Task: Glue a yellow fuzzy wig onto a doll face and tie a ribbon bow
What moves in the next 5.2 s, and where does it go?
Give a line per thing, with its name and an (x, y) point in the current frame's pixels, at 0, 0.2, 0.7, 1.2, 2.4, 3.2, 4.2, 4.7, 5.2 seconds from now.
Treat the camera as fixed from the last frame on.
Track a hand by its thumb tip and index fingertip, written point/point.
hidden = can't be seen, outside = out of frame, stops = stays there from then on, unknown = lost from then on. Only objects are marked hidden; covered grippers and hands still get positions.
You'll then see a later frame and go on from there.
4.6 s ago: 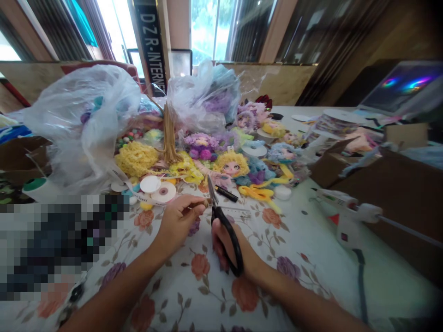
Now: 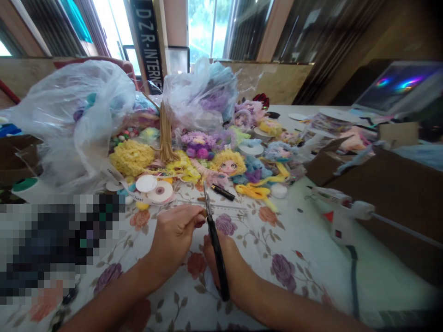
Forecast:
black-handled scissors: hidden (215, 239) (219, 227) (217, 230) (215, 239) (269, 217) (282, 225) stops
small gold ribbon bow: (205, 214) (206, 214) (199, 204) (204, 211) (205, 216) (205, 205) (209, 221) (199, 205) (202, 204)
left hand: (198, 213)/(208, 214) (198, 215)/(210, 215) (197, 203)/(198, 199) (204, 211)/(204, 207) (204, 215)/(207, 213) (208, 210)/(204, 204) (210, 223)/(209, 220) (200, 207)/(198, 204) (199, 208)/(196, 200)

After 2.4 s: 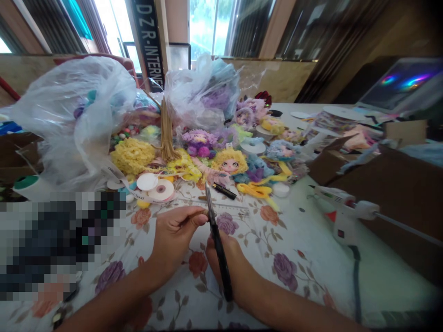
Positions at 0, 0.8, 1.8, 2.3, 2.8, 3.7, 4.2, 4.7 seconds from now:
black-handled scissors: (217, 238) (273, 217) (284, 224) stops
small gold ribbon bow: (206, 215) (206, 204) (210, 220) (200, 204) (203, 203) (187, 193) (207, 211) (209, 213)
left hand: (206, 214)/(208, 211) (209, 209)/(205, 202) (212, 222)/(211, 218) (202, 205)/(199, 202) (201, 206)/(197, 199) (184, 190)/(186, 195) (203, 207)/(204, 205) (210, 216)/(205, 204)
right hand: (203, 253)/(206, 262) (267, 217)/(270, 224) (211, 225)/(216, 223) (226, 202)/(222, 202) (221, 217)/(216, 194) (249, 184)/(223, 204) (256, 181)/(217, 180) (212, 215)/(213, 210)

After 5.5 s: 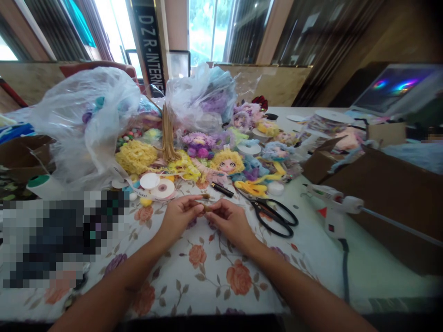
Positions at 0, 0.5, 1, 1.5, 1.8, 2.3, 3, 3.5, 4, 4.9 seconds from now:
black lighter: (222, 190) (222, 190) (222, 190) (222, 190) (222, 190) (222, 190) (222, 188) (217, 202) (223, 207) (220, 210)
small gold ribbon bow: (204, 209) (205, 210) (194, 197) (197, 199) (203, 206) (204, 207) (196, 196) (197, 195) (202, 197) (204, 201)
small gold ribbon bow: (206, 196) (206, 196) (206, 196) (205, 199) (207, 205) (207, 206) (202, 189) stops
left hand: (204, 207)/(204, 202) (206, 205)/(204, 202) (194, 194)/(196, 195) (199, 201)/(199, 199) (202, 206)/(204, 202) (203, 206)/(203, 202) (197, 199)/(192, 194) (196, 197)/(193, 193) (199, 200)/(197, 195) (203, 204)/(199, 199)
right hand: (206, 214)/(209, 213) (205, 215)/(210, 215) (214, 197)/(208, 191) (206, 201)/(205, 200) (209, 206)/(209, 204) (209, 206)/(209, 205) (221, 190)/(223, 191) (209, 210)/(215, 206) (218, 194)/(219, 217) (216, 197)/(216, 221)

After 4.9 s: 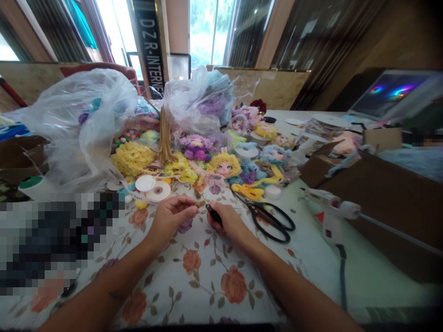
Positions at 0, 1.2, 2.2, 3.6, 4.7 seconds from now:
left hand: (198, 207)/(195, 203) (197, 208)/(193, 202) (196, 206)/(192, 199) (197, 205)/(198, 202) (191, 201)/(193, 196)

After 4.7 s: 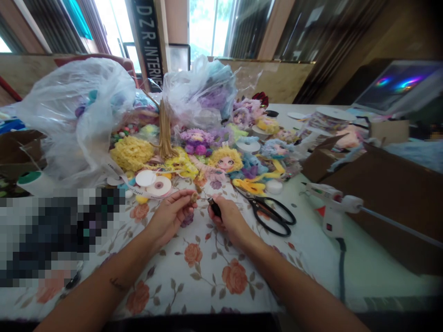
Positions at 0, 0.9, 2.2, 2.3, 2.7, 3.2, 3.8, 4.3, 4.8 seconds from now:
left hand: (192, 196)/(194, 190) (198, 199)/(195, 197) (196, 197)/(196, 198) (197, 198)/(196, 198) (198, 199)/(196, 197) (199, 201)/(194, 197) (198, 201)/(193, 197) (198, 201)/(195, 197) (195, 196)/(197, 196)

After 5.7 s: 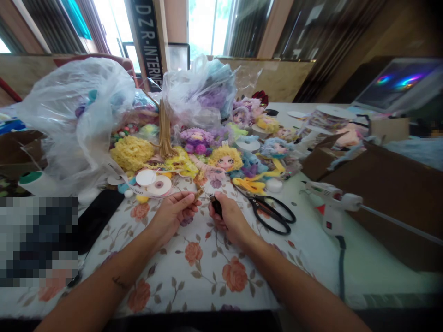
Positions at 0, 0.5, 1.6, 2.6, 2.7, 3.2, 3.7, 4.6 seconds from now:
left hand: (196, 195)/(196, 196) (197, 197)/(196, 197) (194, 194)/(195, 194) (196, 196)/(195, 195) (195, 195)/(195, 195) (194, 193)/(195, 197) (198, 196)/(197, 201) (203, 204)/(198, 197)
right hand: (215, 192)/(213, 212) (211, 197)/(210, 216) (210, 193)/(210, 217) (210, 196)/(210, 215) (210, 196)/(210, 216) (210, 192)/(209, 215) (210, 194)/(210, 214) (209, 205)/(205, 200)

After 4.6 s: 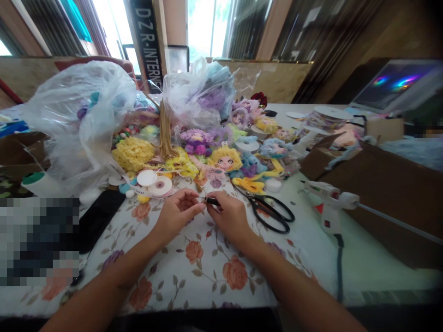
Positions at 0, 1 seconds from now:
left hand: (204, 203)/(199, 197) (195, 197)/(190, 197)
right hand: (209, 204)/(205, 199) (208, 198)/(208, 219)

